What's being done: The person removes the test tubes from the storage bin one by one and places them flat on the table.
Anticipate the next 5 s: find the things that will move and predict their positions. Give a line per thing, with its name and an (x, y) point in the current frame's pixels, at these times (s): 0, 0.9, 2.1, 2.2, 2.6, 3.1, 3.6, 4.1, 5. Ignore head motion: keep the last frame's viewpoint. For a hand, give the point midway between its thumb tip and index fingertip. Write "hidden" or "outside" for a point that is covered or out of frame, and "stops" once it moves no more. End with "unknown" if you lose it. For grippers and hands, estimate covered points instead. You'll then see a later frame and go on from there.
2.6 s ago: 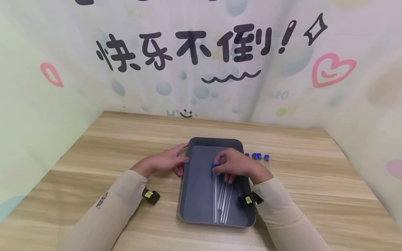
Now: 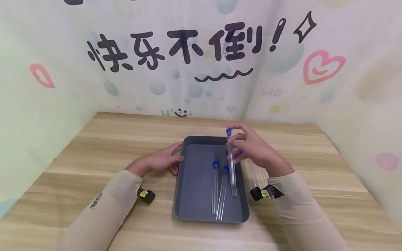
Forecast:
clear test tube with blue cap: (231, 158) (256, 164) (273, 169) (273, 170) (273, 172) (273, 173) (273, 173) (270, 173) (270, 173)
right hand: (227, 135) (252, 143) (266, 151) (266, 152) (265, 155) (264, 157) (264, 157) (264, 155) (257, 150)

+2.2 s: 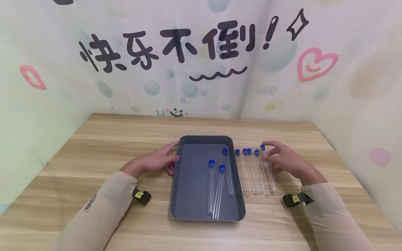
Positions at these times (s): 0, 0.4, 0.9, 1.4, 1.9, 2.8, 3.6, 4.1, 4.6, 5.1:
right hand: (261, 150) (260, 153) (260, 155) (260, 155) (260, 153) (252, 148) (232, 143) (214, 143) (204, 144) (208, 148)

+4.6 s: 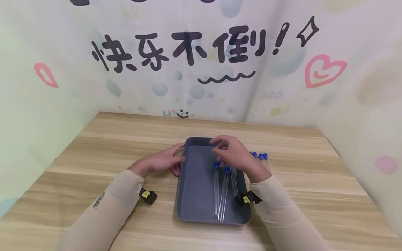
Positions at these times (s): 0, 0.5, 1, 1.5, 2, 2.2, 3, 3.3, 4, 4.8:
clear test tube with blue cap: (216, 190) (216, 190) (216, 190) (215, 192) (215, 194) (214, 194) (210, 191) (211, 191) (210, 185) (220, 167)
right hand: (211, 146) (214, 150) (217, 158) (217, 163) (215, 166) (213, 165) (206, 167) (204, 171) (203, 165) (211, 148)

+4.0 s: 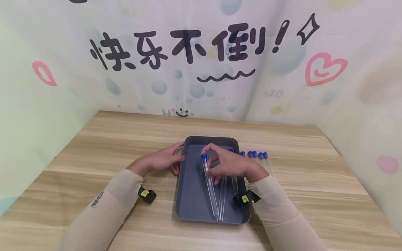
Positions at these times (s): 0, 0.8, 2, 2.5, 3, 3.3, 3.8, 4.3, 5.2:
clear test tube with blue cap: (210, 185) (219, 166) (246, 162) (263, 166) (273, 169) (275, 170) (281, 170) (282, 172) (280, 174)
right hand: (203, 164) (210, 147) (238, 141) (254, 144) (264, 148) (265, 148) (270, 149) (271, 153) (271, 158)

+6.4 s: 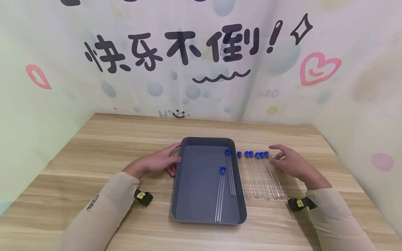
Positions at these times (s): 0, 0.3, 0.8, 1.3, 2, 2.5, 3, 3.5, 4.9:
right hand: (268, 154) (266, 153) (259, 150) (245, 147) (222, 143) (214, 145) (213, 151) (211, 152) (205, 172)

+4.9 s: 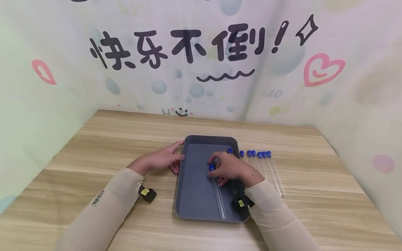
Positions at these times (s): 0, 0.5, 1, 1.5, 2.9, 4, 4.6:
clear test tube with blue cap: (218, 192) (218, 192) (218, 190) (218, 183) (245, 164) (269, 168) (276, 168)
right hand: (208, 170) (209, 173) (208, 170) (206, 163) (237, 140) (261, 144) (268, 144)

